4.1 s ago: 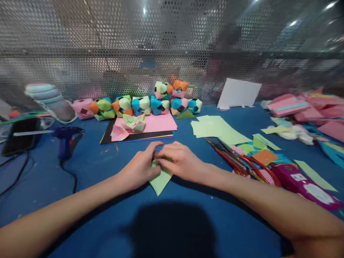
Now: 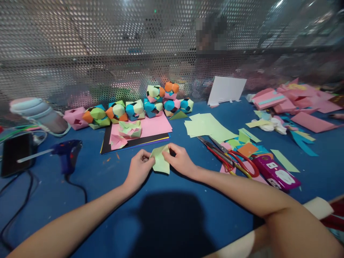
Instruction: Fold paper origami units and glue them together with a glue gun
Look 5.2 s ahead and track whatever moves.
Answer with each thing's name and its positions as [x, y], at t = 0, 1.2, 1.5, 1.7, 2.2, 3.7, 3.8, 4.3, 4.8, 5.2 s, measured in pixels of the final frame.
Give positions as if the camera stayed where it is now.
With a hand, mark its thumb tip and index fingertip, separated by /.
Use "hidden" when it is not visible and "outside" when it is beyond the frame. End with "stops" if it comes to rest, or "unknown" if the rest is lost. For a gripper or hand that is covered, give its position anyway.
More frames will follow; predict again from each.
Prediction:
right hand: [164, 152]/[167, 157] [166, 158]/[157, 156] [166, 159]/[155, 158] [166, 159]/[155, 158] [166, 159]/[157, 157] [159, 158]/[162, 159] [161, 157]/[162, 160] [162, 156]/[164, 162] [162, 156]/[160, 160] [163, 155]/[159, 157]

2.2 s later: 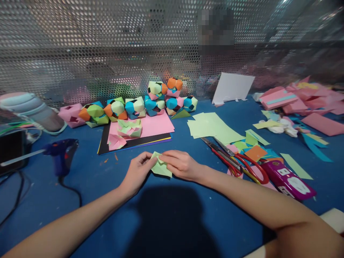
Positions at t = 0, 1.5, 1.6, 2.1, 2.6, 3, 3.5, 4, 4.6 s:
right hand: [168, 162]/[157, 159] [160, 161]/[163, 162] [162, 160]/[163, 163] [163, 159]/[165, 165] [163, 159]/[161, 162] [164, 158]/[160, 160] [164, 159]/[162, 162] [164, 159]/[160, 159] [165, 158]/[163, 162]

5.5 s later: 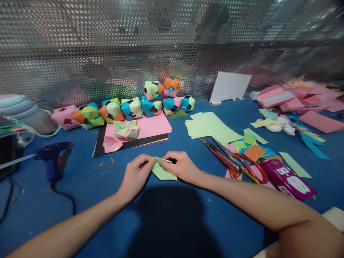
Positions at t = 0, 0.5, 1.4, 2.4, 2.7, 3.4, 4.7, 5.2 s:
light green folded origami paper: [163, 171] [165, 171] [159, 156] [158, 163] [157, 161] [159, 164] [157, 167] [157, 167]
left hand: [156, 160]/[158, 164] [159, 163]/[159, 168] [155, 158]/[153, 161] [161, 162]/[155, 162] [163, 162]/[158, 160] [160, 160]/[164, 163] [163, 165]/[161, 163] [161, 163]/[161, 163]
right hand: [161, 162]/[162, 166] [164, 163]/[158, 164] [161, 159]/[161, 145] [162, 163]/[157, 155] [159, 163]/[157, 157] [163, 159]/[160, 159] [161, 158]/[159, 161] [164, 158]/[157, 160]

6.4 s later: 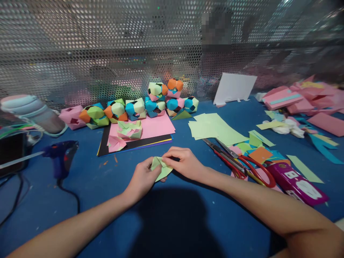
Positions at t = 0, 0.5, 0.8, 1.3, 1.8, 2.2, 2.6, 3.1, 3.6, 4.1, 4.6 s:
light green folded origami paper: [162, 168] [163, 169] [163, 170] [163, 170] [161, 163] [163, 165] [165, 167] [162, 162] [161, 163] [162, 166] [162, 166]
left hand: [163, 166]/[164, 167] [164, 166]/[165, 167] [165, 166]/[166, 168] [161, 160]/[163, 160] [156, 156]/[159, 156] [158, 158]/[161, 157] [161, 160]/[162, 161] [158, 160]/[154, 162] [160, 159]/[159, 164] [160, 158]/[164, 157] [161, 159]/[165, 160]
right hand: [164, 159]/[161, 162] [164, 161]/[164, 164] [164, 162]/[166, 166] [164, 161]/[166, 165] [166, 155]/[163, 158] [167, 155]/[164, 159] [166, 157]/[163, 161] [166, 159]/[161, 155] [165, 159]/[161, 159] stops

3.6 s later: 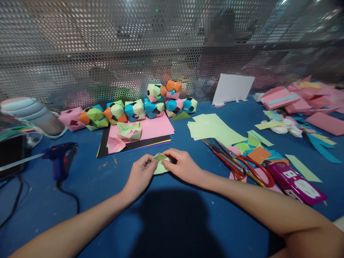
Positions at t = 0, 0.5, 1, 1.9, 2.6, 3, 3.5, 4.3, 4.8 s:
light green folded origami paper: [160, 163] [161, 167] [162, 167] [162, 172] [163, 175] [162, 170] [162, 168] [162, 169] [164, 170]
left hand: [159, 159]/[158, 165] [160, 159]/[164, 158] [160, 160]/[165, 160] [162, 162]/[162, 167] [162, 165]/[164, 169] [160, 162]/[160, 167] [159, 160]/[161, 157] [156, 160]/[161, 161] [160, 160]/[162, 160]

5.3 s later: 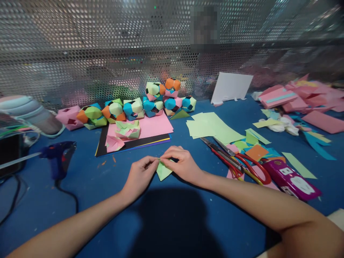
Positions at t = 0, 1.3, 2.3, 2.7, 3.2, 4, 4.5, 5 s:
light green folded origami paper: [163, 170] [164, 172] [164, 164] [162, 165] [158, 161] [159, 167] [160, 170] [158, 163]
left hand: [160, 161]/[163, 163] [161, 162]/[162, 163] [159, 161]/[155, 162] [158, 159]/[156, 163] [156, 157]/[156, 159] [160, 160]/[161, 159] [162, 162]/[164, 166] [157, 158]/[158, 159]

